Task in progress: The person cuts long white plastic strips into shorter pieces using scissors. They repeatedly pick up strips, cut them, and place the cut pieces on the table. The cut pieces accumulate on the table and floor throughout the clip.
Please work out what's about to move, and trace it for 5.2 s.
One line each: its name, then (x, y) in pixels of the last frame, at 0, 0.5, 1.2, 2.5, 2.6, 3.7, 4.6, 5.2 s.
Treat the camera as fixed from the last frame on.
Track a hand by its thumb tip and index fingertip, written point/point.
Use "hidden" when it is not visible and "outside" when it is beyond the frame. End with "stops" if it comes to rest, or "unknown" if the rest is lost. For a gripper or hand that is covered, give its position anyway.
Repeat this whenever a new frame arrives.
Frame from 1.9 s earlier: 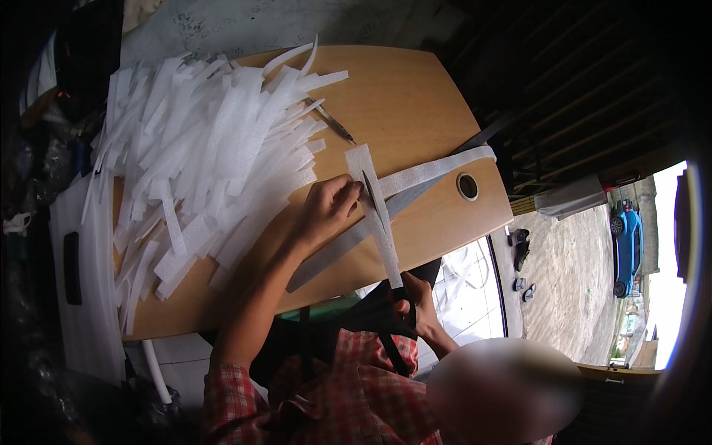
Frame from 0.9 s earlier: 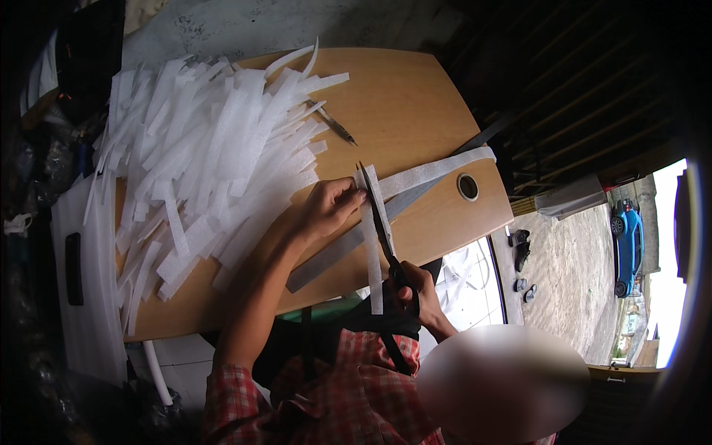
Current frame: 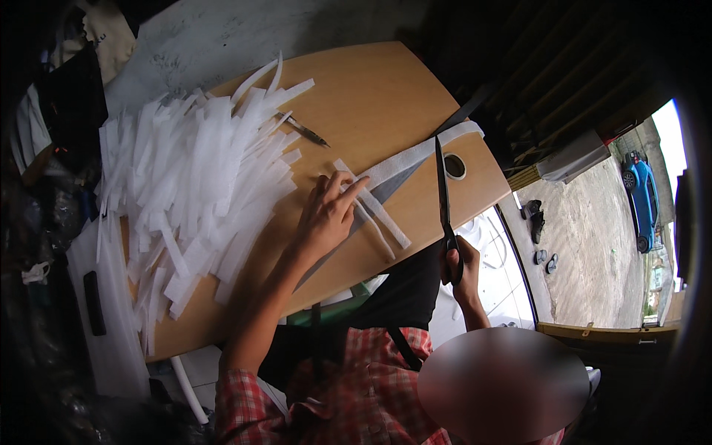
black scissors: (446, 218) (442, 196) (434, 198) (430, 206) (428, 209) (393, 245) (375, 193) (376, 227)
long white plastic strip: (421, 152) (421, 152) (412, 154) (390, 178) (388, 177) (380, 174) (409, 157) (409, 157)
short white plastic piece: hidden hidden hidden hidden hidden hidden (331, 204) (284, 145)
left hand: (350, 203)/(365, 177) (350, 211)/(352, 202) (369, 180)/(361, 168) (324, 225)/(312, 213) (343, 212)/(330, 202) (349, 197)/(343, 197) (309, 172)/(299, 161) (293, 162)/(296, 175)
right hand: (452, 252)/(445, 256) (449, 224)/(438, 233) (453, 209)/(432, 226) (453, 231)/(433, 237) (448, 242)/(431, 244) (410, 282)/(410, 276) (352, 240)/(369, 231) (390, 282)/(386, 266)

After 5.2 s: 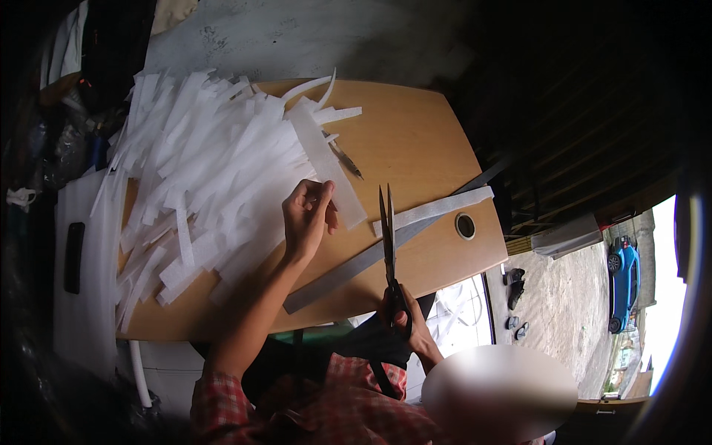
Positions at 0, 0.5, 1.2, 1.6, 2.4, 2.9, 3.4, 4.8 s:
black scissors: (390, 265) (377, 267) (380, 267) (383, 262) (382, 261) (381, 262) (377, 261) (418, 256)
short white plastic piece: (327, 165) (342, 172) (355, 184) (367, 196) (366, 212) (364, 223) (360, 237) (377, 245)
left hand: (332, 184)/(329, 197) (345, 192)/(344, 207) (357, 204)/(355, 216) (367, 216)/(360, 230) (363, 214)/(359, 229) (361, 209)/(359, 225) (360, 210)/(347, 230) (358, 209)/(353, 225)
right hand: (396, 319)/(387, 302) (373, 325)/(385, 309) (379, 321)/(388, 311) (383, 318)/(386, 308) (378, 313)/(388, 308) (376, 313)/(388, 308) (378, 315)/(388, 310) (432, 297)/(416, 293)

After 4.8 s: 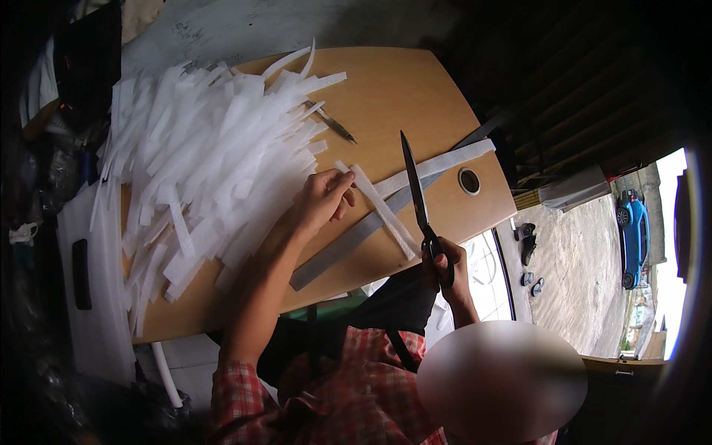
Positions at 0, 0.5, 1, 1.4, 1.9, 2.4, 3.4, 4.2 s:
black scissors: (423, 217) (435, 211) (438, 200) (435, 198) (439, 208) (438, 209) (432, 248) (407, 248)
long white plastic strip: (436, 166) (436, 166) (436, 166) (436, 166) (422, 171) (389, 192) (407, 180) (401, 179)
short white plastic piece: (379, 210) (378, 216) (367, 183) (304, 144) hidden hidden hidden hidden
left hand: (355, 175)/(352, 192) (363, 212)/(375, 206) (335, 182)/(343, 173) (310, 139)/(317, 126) (363, 192)/(355, 188) (301, 238)/(297, 235) (367, 200)/(361, 190) (367, 196)/(362, 197)
right hand: (441, 259)/(425, 256) (448, 239)/(433, 248) (455, 228)/(435, 237) (447, 228)/(429, 238) (461, 227)/(435, 239) (458, 226)/(436, 238) (458, 290)/(431, 284) (426, 286)/(419, 280)

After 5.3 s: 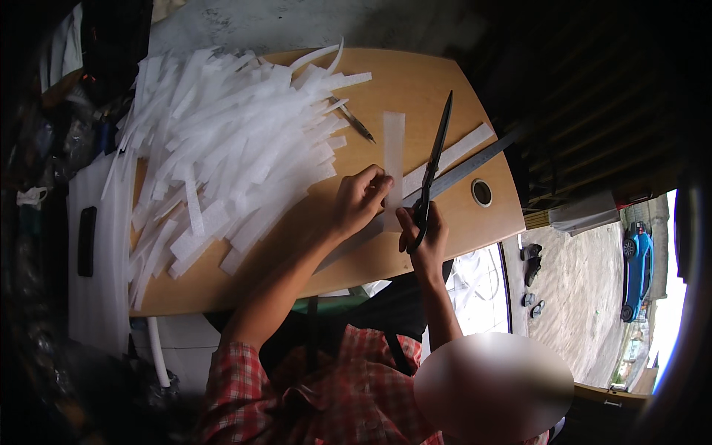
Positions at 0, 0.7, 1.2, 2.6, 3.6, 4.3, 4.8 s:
black scissors: (428, 178) (387, 240) (383, 239) (396, 230) stops
short white plastic piece: (393, 170) (324, 128) (340, 135) (372, 155) (379, 176) (386, 196) (380, 209)
left hand: (392, 178)/(385, 190) (335, 139)/(333, 157) (342, 148)/(341, 159) (371, 160)/(364, 175) (375, 169)/(369, 182) (374, 170)/(365, 185) (381, 180)/(370, 196)
right hand: (399, 209)/(409, 215) (393, 303)/(399, 285) (391, 299)/(397, 282) (397, 288)/(407, 282) (399, 282)/(408, 279) (404, 285)/(407, 280) (415, 278)/(408, 272)

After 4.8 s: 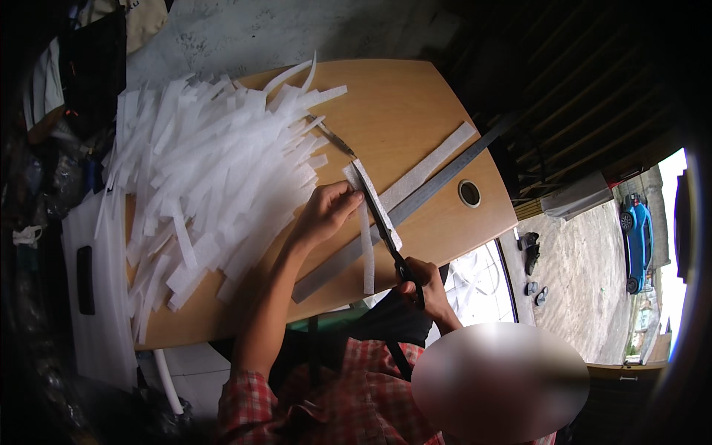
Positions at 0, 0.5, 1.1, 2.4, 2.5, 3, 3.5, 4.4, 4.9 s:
black scissors: (387, 237) (388, 232) (430, 215) stops
long white plastic strip: (427, 166) (427, 166) (427, 166) (427, 166) (427, 166) (427, 166) (427, 166) (383, 202) (359, 220)
short white plastic piece: (366, 224) (349, 223) (378, 212) hidden hidden hidden hidden hidden hidden
left hand: (364, 194)/(354, 211) (346, 184)/(342, 202) (359, 214)/(382, 198) outside/(536, 427) outside/(536, 416) (525, 416)/(586, 313) (519, 425)/(613, 298) (293, 262)/(310, 253) (265, 287)/(278, 278)
right hand: (407, 289)/(402, 281) (400, 274)/(406, 273) (444, 243)/(434, 255) (448, 242)/(435, 252) (449, 243)/(437, 251) (449, 240)/(432, 251) (445, 243)/(432, 253) (451, 240)/(433, 246) (450, 241)/(434, 247)

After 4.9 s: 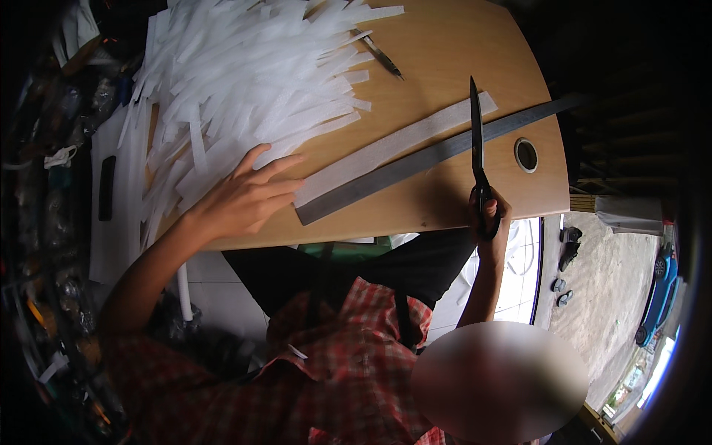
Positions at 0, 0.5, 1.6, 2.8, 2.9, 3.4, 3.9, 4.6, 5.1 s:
black scissors: (478, 165) (471, 194) (438, 210) (419, 142) (416, 134) (450, 136) (408, 185) (412, 182) (415, 190)
long white plastic strip: (392, 147) (398, 137) (413, 143) (456, 119) stops
short white plastic piece: hidden hidden hidden (367, 141) (372, 140) (386, 69) (351, 54) (380, 74) (391, 94)
left hand: (275, 202)/(291, 195) (391, 148)/(386, 132) (403, 140)/(398, 139) (343, 92)/(333, 86) (353, 93)/(335, 82) (391, 105)/(392, 119) (364, 85)/(366, 104) (386, 107)/(386, 122) (390, 116)/(385, 133)
right hand: (493, 201)/(473, 202) (492, 248)/(467, 239) (454, 261)/(448, 257) (384, 200)/(402, 197) (383, 187)/(401, 186) (426, 181)/(437, 185) (400, 270)/(420, 242) (403, 252)/(421, 242) (400, 258)/(420, 252)

